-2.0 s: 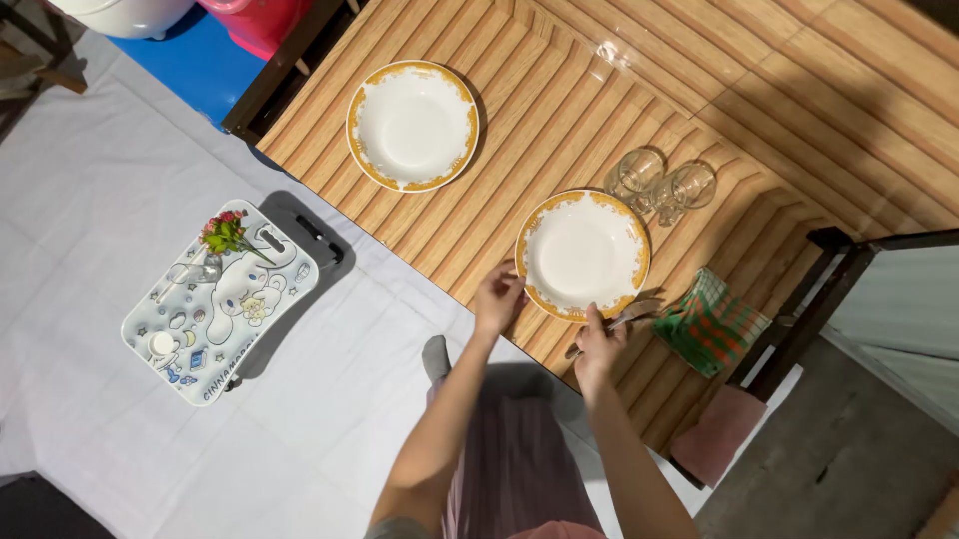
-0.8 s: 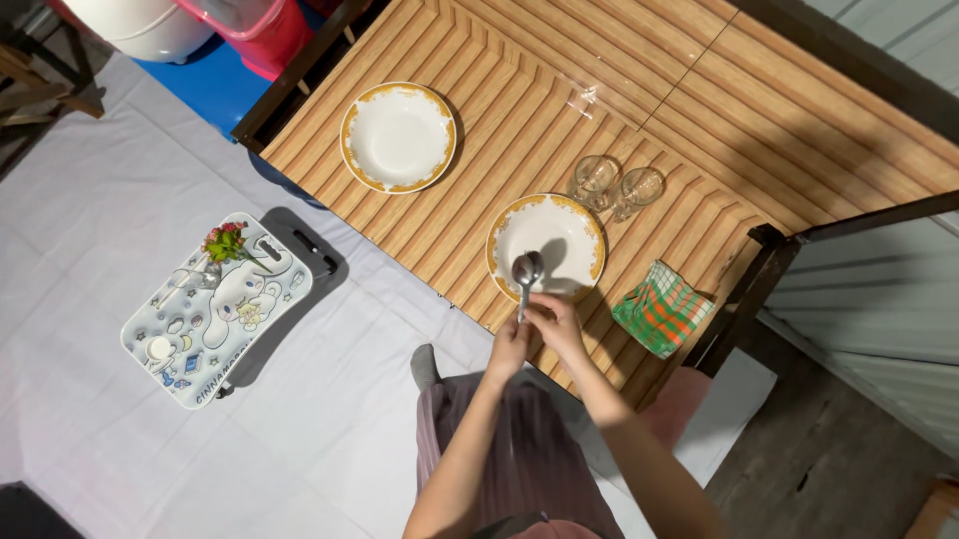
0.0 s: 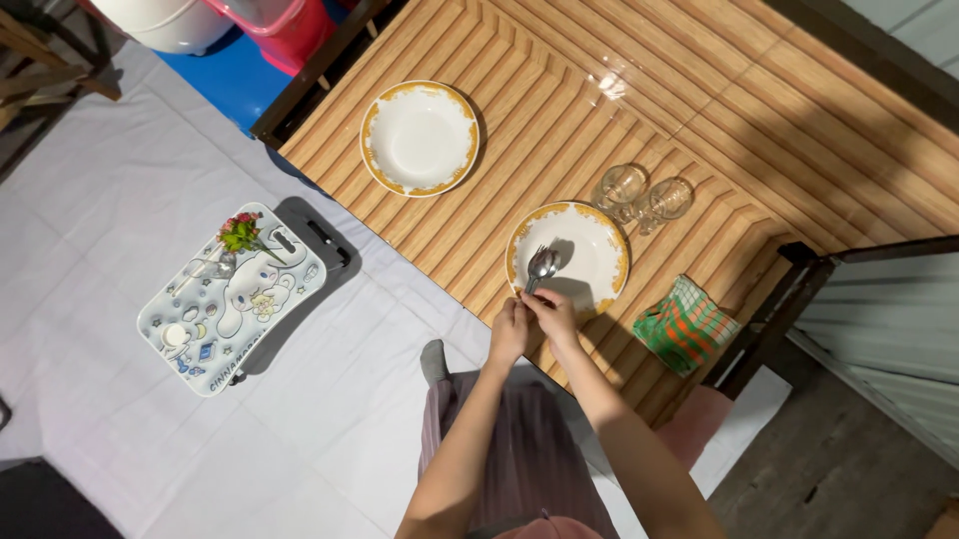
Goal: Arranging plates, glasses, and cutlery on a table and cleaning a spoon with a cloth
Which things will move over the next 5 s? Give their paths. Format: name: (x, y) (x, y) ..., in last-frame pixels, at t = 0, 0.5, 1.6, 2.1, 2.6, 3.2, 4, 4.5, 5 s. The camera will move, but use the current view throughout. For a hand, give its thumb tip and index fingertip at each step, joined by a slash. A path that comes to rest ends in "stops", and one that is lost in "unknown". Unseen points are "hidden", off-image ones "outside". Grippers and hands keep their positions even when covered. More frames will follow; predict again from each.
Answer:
green and orange checked cloth: (686, 325) (686, 325) (686, 325) (686, 325) (673, 317) (726, 279) (736, 288) stops
metal spoon: (539, 271) (514, 271) (558, 308) (554, 317) (555, 317) (545, 320) (596, 341) (594, 321) (597, 320)
metal spoon: hidden (501, 269) (511, 290) (520, 317) (526, 311) (514, 315) (530, 325) (508, 340) (508, 340)
metal fork: hidden (493, 269) (497, 287) (505, 299) (513, 313) (501, 314) (499, 328) (498, 338) (498, 337)
left hand: (520, 303)/(526, 305) (493, 305)/(500, 305) (502, 321)/(510, 318) (522, 339)/(533, 339) (534, 344)/(539, 336) (524, 348)/(529, 338) (524, 352)/(541, 354) (505, 371)/(520, 369) (500, 371)/(517, 371)
right hand: (516, 294)/(523, 289) (495, 293)/(498, 285) (540, 318)/(540, 311) (534, 342)/(536, 330) (655, 335)/(670, 323) (699, 306)/(721, 285) (578, 345)/(582, 344) (581, 335)/(595, 322) (582, 333)/(596, 324)

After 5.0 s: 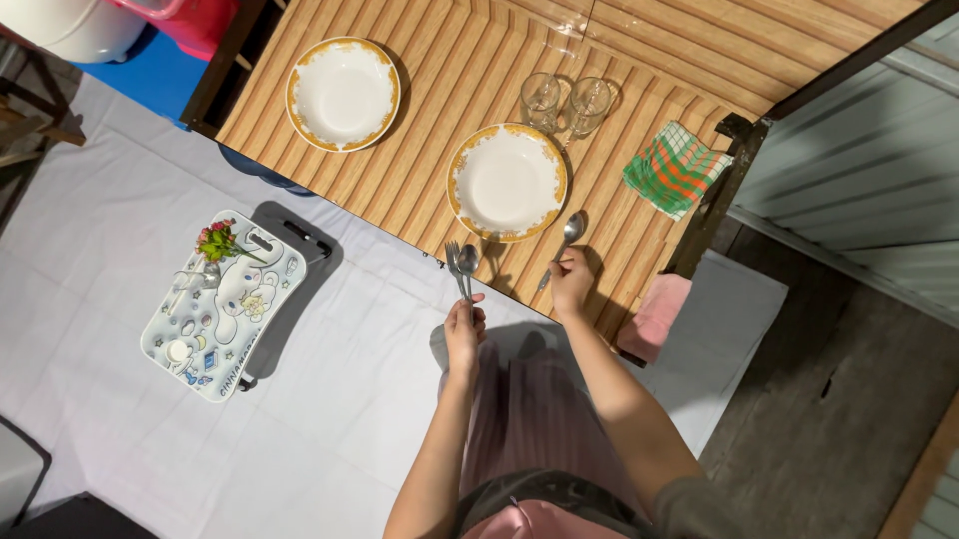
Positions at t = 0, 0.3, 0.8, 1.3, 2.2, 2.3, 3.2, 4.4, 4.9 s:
metal spoon: (565, 247) (563, 248) (581, 222) (568, 211) (573, 238) (568, 244) (561, 248) stops
metal spoon: (468, 271) (465, 270) (431, 244) (431, 234) (452, 252) (465, 254) (510, 261) (497, 266) (487, 266)
metal fork: (457, 269) (456, 267) (417, 246) (418, 233) (452, 250) (456, 252) (499, 254) (587, 257) (581, 254)
metal fork: hidden hidden hidden hidden hidden hidden (499, 257) (475, 268) (462, 269)
left hand: (464, 302)/(482, 299) (465, 300)/(481, 302) (476, 254)/(456, 264) (476, 243)/(457, 250) (458, 274)/(473, 280) (468, 276)/(480, 283) (504, 282)/(517, 281) (493, 289)/(502, 291) (483, 288)/(491, 287)
right hand: (552, 263)/(564, 251) (551, 264)/(563, 253) (556, 228)/(566, 222) (540, 220)/(559, 209) (561, 251)/(564, 242) (559, 257)/(564, 249) (552, 258)/(557, 252) (580, 262)/(584, 259) (576, 263)/(581, 259)

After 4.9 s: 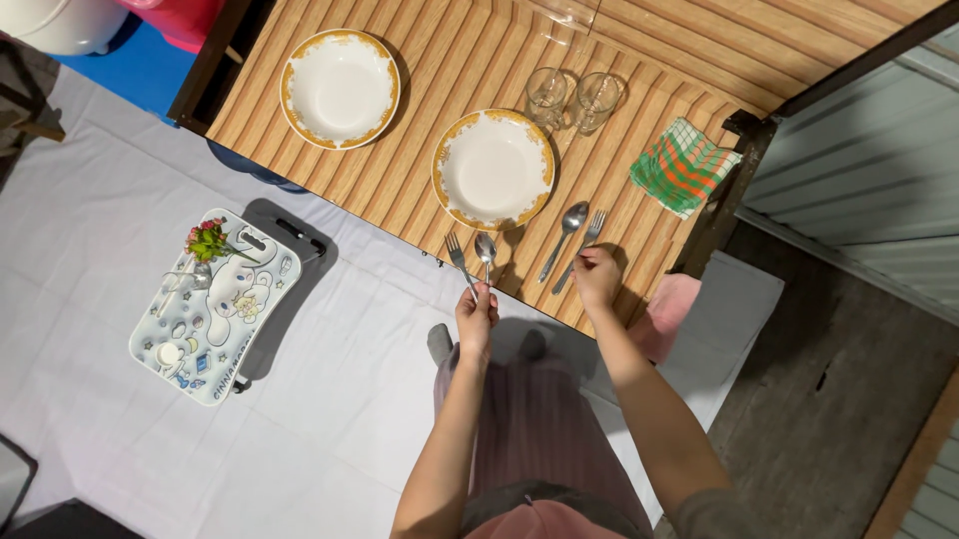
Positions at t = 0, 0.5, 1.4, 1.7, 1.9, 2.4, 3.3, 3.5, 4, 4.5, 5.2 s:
metal spoon: (487, 262) (484, 262) (494, 264) (468, 267) (462, 268) (423, 259) (385, 178) (382, 170) (377, 161) (379, 158) (355, 156)
metal fork: (462, 265) (459, 267) (462, 265) (436, 264) (414, 274) (377, 250) (305, 212) (302, 213) (301, 219) (302, 223) (387, 184)
left hand: (483, 284)/(492, 283) (482, 285)/(490, 285) (480, 283)/(488, 289) (449, 288)/(459, 290) (427, 297)/(438, 293) (394, 284)/(399, 270) (324, 246)/(329, 236) (324, 246)/(327, 233) (324, 251)/(327, 238) (322, 254)/(326, 241) (388, 216)/(386, 202)
right hand: (576, 258)/(581, 254) (576, 259)/(578, 257) (508, 270)/(514, 266) (460, 284)/(464, 279) (455, 273)/(455, 273) (421, 264)/(425, 255) (382, 199)/(396, 184) (378, 187)/(394, 175) (377, 183)/(387, 168) (375, 179)/(384, 161) (448, 215)/(469, 194)

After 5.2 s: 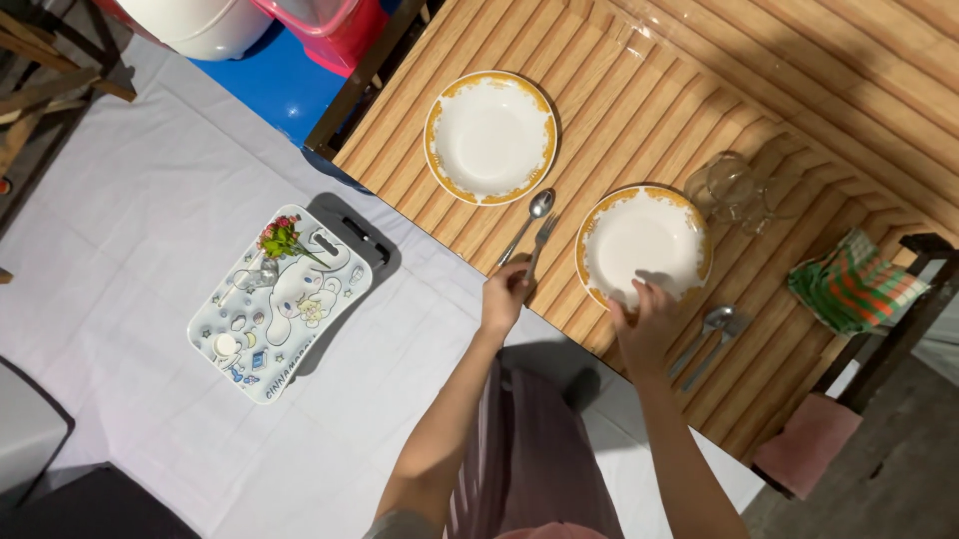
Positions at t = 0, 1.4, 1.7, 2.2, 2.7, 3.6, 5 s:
metal fork: (536, 250) (542, 245) (541, 246) (540, 247) (540, 246) (544, 229) (544, 229)
left hand: (528, 280)/(529, 265) (517, 283)/(513, 277) (517, 284)/(513, 280) (517, 286)/(513, 282) (516, 285)/(512, 281) (567, 323)/(565, 313) (558, 292)/(537, 258)
right hand: (608, 299)/(634, 281) (548, 279)/(547, 242) (548, 281)/(548, 244) (548, 284)/(547, 244) (547, 282)/(546, 242) (612, 322)/(629, 291) (612, 324)/(628, 288)

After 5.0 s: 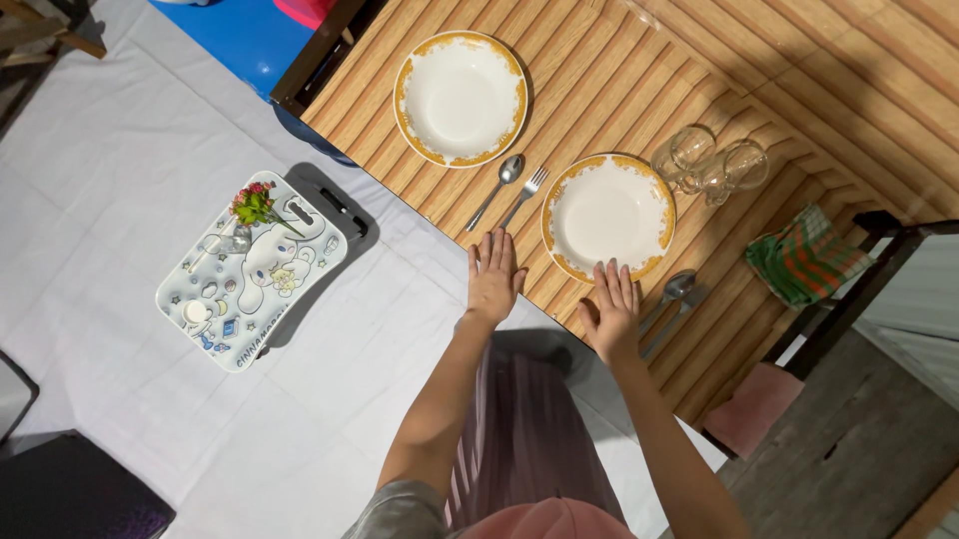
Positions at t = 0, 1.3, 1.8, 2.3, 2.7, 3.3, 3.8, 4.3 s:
clear glass mug: (686, 154) (686, 154) (686, 154) (686, 154) (675, 156) (645, 125) (532, 187) (457, 222)
clear glass mug: (737, 168) (737, 168) (737, 168) (737, 168) (745, 162) (737, 164) (688, 186) (669, 191)
left hand: (528, 270)/(509, 235) (638, 303)/(629, 271) (641, 274)/(641, 255) (655, 213)/(659, 206) (681, 184)/(679, 182) (623, 159)/(633, 175) (522, 219)/(538, 231) (460, 252)/(480, 259)
right hand: (579, 303)/(596, 267) (705, 308)/(727, 292) (699, 252)/(701, 244) (707, 192)/(697, 198) (711, 194)/(695, 199) (716, 194)/(704, 198) (683, 207)/(667, 219) (668, 203)/(656, 218)

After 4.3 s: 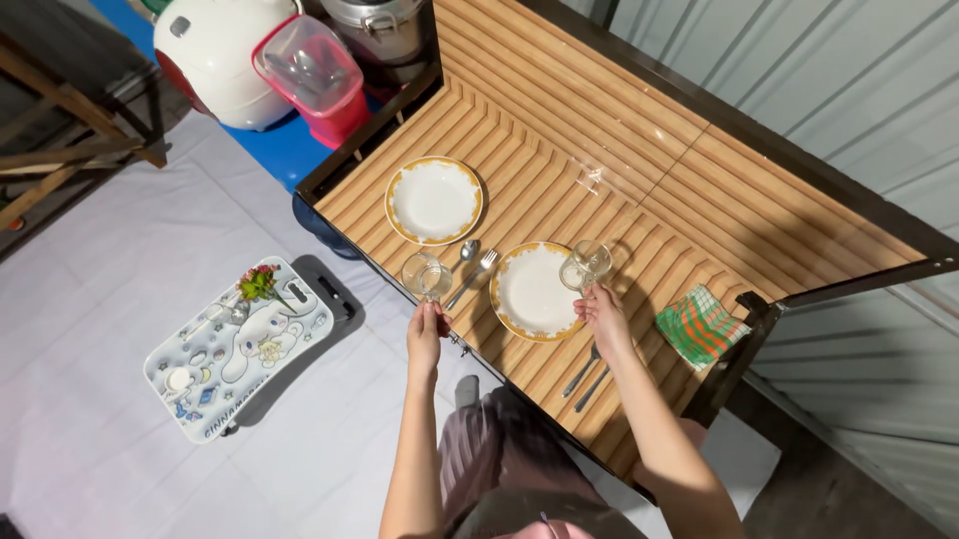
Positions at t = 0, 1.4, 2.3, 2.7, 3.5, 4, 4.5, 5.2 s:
clear glass mug: (426, 277) (463, 250) (462, 247) (458, 252) (461, 255) (459, 259) (470, 261) (479, 283)
clear glass mug: (586, 265) (587, 218) (580, 223) (580, 221) (582, 222) (583, 221) (606, 257) (615, 271)
left hand: (427, 306)/(443, 313) (463, 281)/(476, 290) (462, 280)/(475, 288) (459, 284)/(472, 291) (461, 286)/(475, 294) (460, 291)/(473, 298) (469, 293)/(483, 300) (475, 313)/(489, 321)
right hand: (595, 282)/(587, 293) (597, 236)/(590, 243) (598, 236)/(597, 237) (601, 240)/(603, 235) (599, 239)/(601, 235) (601, 240)/(600, 236) (621, 275)/(620, 272) (637, 289)/(633, 284)

